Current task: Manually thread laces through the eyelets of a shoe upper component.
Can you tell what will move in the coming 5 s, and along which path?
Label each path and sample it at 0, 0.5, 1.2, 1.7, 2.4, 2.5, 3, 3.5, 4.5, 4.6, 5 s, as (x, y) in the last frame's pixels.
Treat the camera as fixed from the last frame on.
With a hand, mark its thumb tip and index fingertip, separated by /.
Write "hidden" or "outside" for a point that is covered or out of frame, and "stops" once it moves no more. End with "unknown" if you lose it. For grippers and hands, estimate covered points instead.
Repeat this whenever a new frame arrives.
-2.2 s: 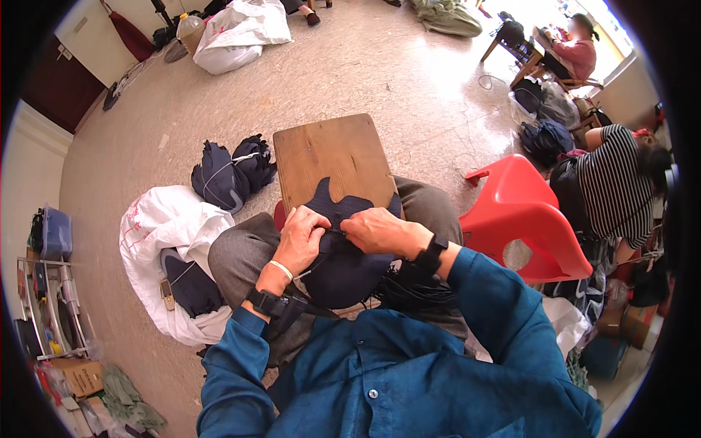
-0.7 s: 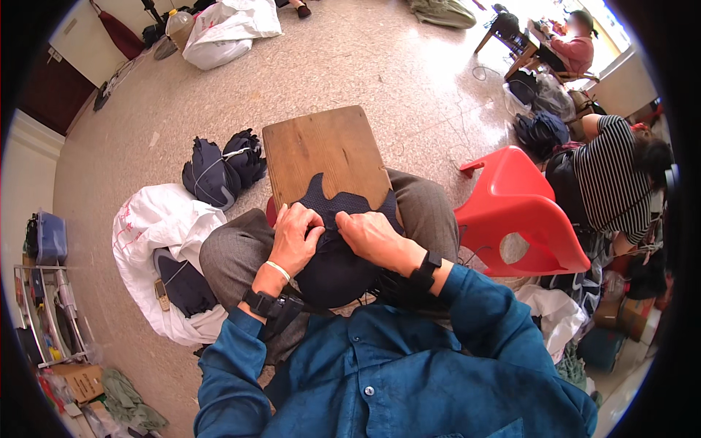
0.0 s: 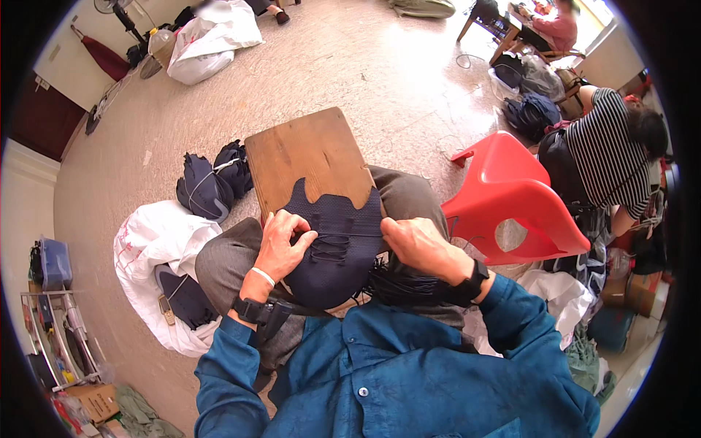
navy shoelace: (333, 241) (359, 242) (354, 248) (355, 249) (354, 252) (354, 249) (355, 252) (355, 252) (353, 252) stops
left hand: (308, 233)/(304, 232) (357, 244)/(363, 231) (346, 248)/(348, 243) (347, 250)/(348, 247) (347, 252)/(348, 251) (346, 251)/(346, 249) (347, 252)/(348, 252) (346, 253)/(345, 252) (345, 257)/(345, 253) stops
right hand: (390, 237)/(394, 234) (366, 242)/(368, 237) (364, 247)/(356, 247) (365, 245)/(358, 249) (361, 251)/(359, 250) (364, 249)/(361, 248) (362, 251)/(357, 252) (363, 251)/(363, 247) (360, 253)/(360, 254) stops

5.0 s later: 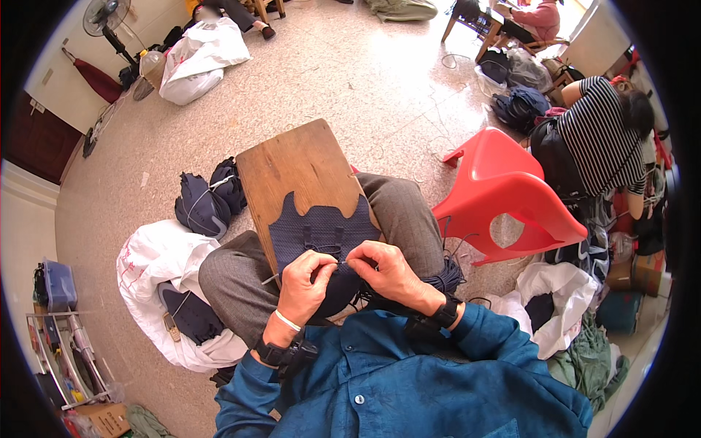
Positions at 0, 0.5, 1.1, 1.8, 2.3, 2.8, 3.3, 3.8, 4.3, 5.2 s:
navy shoelace: (341, 263) (340, 264) (323, 251) (330, 250) (327, 247) (342, 236) (330, 253) (337, 249) (341, 246) (338, 236)
left hand: (333, 265)/(334, 262) (335, 268)/(337, 265) (303, 210)/(307, 207) (323, 239)/(324, 236) (320, 232)/(320, 231) (344, 237)/(344, 232) (320, 249)/(318, 243) (326, 246)/(322, 242) (335, 249)/(336, 234) (330, 238)/(330, 231)
right hand: (351, 262)/(353, 260) (348, 265)/(348, 261) (357, 260)/(352, 244) (357, 256)/(351, 238) (357, 254)/(352, 236) (350, 229)/(342, 227) (351, 240)/(350, 233) (357, 244)/(357, 241) (354, 241)/(356, 240) (350, 236)/(347, 227)

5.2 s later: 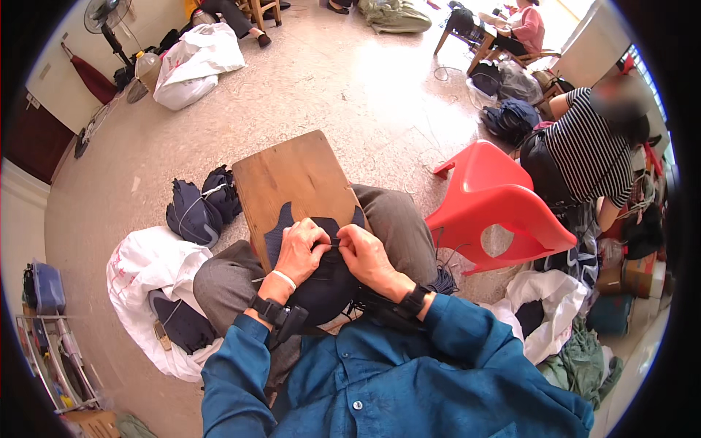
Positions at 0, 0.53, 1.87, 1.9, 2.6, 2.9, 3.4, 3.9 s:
navy knit shoe upper: (326, 267) (317, 267) (321, 269) (320, 268) (314, 270) (310, 276) (315, 278) (318, 277)
navy shoelace: (333, 246) (315, 259) (318, 260) (317, 259) (308, 259) (306, 262) (313, 268) (317, 270)
left hand: (326, 248)/(326, 241) (287, 242)/(288, 239) (291, 238)/(295, 238) (285, 237)/(291, 237) (299, 256)/(297, 256) (300, 250)/(297, 251) (298, 250)/(295, 251) (301, 269)/(293, 271)
right hand: (345, 246)/(342, 237) (346, 247)/(342, 239) (347, 245)/(343, 239) (346, 245)/(342, 238) (313, 268)/(315, 261) (314, 265)/(313, 260) (331, 264)/(327, 258) (344, 276)/(341, 271)

